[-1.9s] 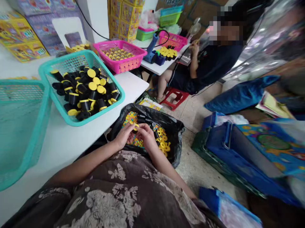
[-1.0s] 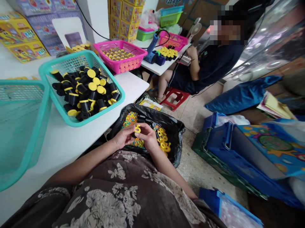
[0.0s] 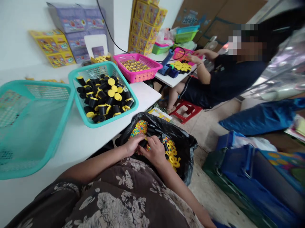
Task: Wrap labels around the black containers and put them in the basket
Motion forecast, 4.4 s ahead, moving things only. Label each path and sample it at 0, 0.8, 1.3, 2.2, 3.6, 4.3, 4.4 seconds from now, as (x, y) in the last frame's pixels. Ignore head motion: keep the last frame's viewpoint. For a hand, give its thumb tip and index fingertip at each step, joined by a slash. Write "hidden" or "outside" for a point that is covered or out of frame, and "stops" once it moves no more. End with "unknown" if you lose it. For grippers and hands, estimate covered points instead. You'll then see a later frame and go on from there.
black container with yellow lid: (144, 142) (138, 132) hidden hidden hidden hidden hidden
left hand: (147, 136)/(146, 140) (137, 128)/(141, 140) (145, 131)/(142, 138) (141, 133)/(140, 131) (139, 133)/(140, 131) (142, 136)/(143, 129) (138, 132)/(138, 127)
right hand: (140, 144)/(144, 141) (137, 136)/(137, 133) (132, 99)/(137, 99) (144, 140)/(145, 135) (142, 142)/(140, 136) (146, 143)/(145, 136) (145, 144)/(144, 140)

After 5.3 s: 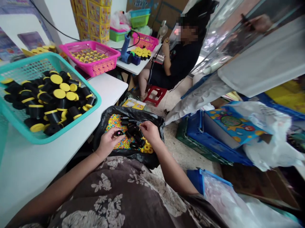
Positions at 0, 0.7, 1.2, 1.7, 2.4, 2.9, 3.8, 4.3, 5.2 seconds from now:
yellow plastic lid: hidden (124, 136) (119, 136) (120, 136) (118, 135) (118, 136) (118, 134) (119, 135) (120, 132)
left hand: (123, 137)/(121, 133) (123, 140)/(121, 138) (122, 138)/(119, 135) (122, 138)/(119, 138) (121, 138)/(116, 140) (123, 138)/(117, 140) (124, 137)/(118, 136) (118, 132)/(115, 137) (117, 132)/(118, 135)
right hand: (139, 128)/(138, 128) (121, 136)/(124, 135) (117, 135)/(119, 134) (119, 132)/(123, 135) (116, 133)/(120, 136) (117, 132)/(119, 135) (119, 130)/(122, 135) (119, 131)/(121, 133) (115, 136)/(118, 133)

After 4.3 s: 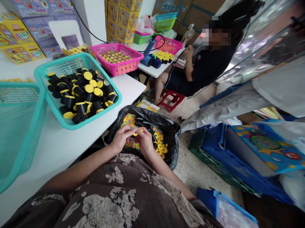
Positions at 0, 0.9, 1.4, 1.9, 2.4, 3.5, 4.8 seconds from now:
black container: (133, 135) (135, 134) (133, 134) (133, 134) (133, 134) (103, 97) hidden
yellow plastic lid: (135, 133) (137, 130) (137, 129) (135, 131) (134, 132) (99, 99) hidden
left hand: (136, 129)/(131, 134) (135, 129)/(134, 132) (136, 129)/(132, 133) (134, 126)/(132, 132) (136, 127)/(131, 133) (126, 123)/(127, 130) (128, 131)/(129, 130)
right hand: (136, 128)/(138, 131) (133, 132)/(135, 131) (132, 133)/(134, 131) (140, 127)/(134, 130) (134, 129)/(134, 131) (96, 94)/(102, 92) (137, 136)/(137, 131)

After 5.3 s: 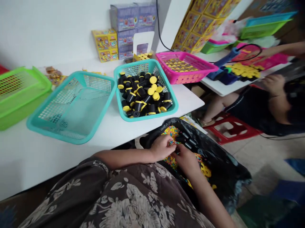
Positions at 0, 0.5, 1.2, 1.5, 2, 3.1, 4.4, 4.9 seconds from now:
black container: (177, 149) (174, 143) (178, 149) (176, 145) (176, 148) (176, 148) (178, 150) (181, 152)
left hand: (174, 146)/(174, 143) (182, 149)/(178, 145) (185, 157)/(181, 148) (185, 153)/(178, 146) (186, 157)/(180, 150) (188, 159)/(174, 152) (186, 151)/(180, 153) (186, 148)/(178, 150)
right hand: (174, 152)/(173, 148) (185, 154)/(187, 151) (189, 168)/(188, 167) (213, 178)/(208, 175) (221, 177)/(213, 168) (183, 150)/(185, 152) (183, 149)/(183, 151) (188, 147)/(182, 146)

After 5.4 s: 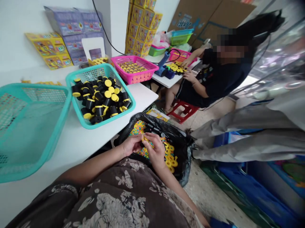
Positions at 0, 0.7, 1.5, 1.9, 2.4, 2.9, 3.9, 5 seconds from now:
black container: hidden hidden (150, 138) (147, 137) (145, 140) (144, 142) (143, 144) (141, 145)
left hand: (143, 135)/(142, 140) (138, 129)/(141, 140) (142, 133)/(138, 138) (141, 135)/(139, 138) (141, 141)/(143, 137) (149, 146)/(146, 144) (149, 148)/(146, 145) (149, 149)/(145, 146)
right hand: (144, 141)/(143, 138) (141, 138)/(140, 137) (151, 141)/(151, 139) (145, 136)/(148, 136) (143, 135)/(146, 139) (162, 137)/(162, 141) (149, 144)/(150, 143) (146, 141)/(149, 143)

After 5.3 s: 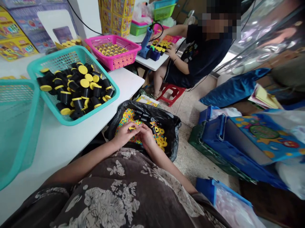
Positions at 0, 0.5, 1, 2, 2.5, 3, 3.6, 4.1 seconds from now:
left hand: (140, 130)/(138, 130) (136, 126)/(136, 129) (134, 123)/(134, 128) (139, 130)/(134, 128) (136, 125)/(133, 127) (135, 123)/(132, 124) (133, 122)/(131, 127) (132, 121)/(133, 128)
right hand: (136, 127)/(140, 129) (136, 126)/(138, 127) (135, 124)/(136, 126) (137, 123)/(137, 126) (135, 123)/(136, 126) (136, 121)/(136, 125) (135, 123)/(137, 125) (132, 127)/(131, 125)

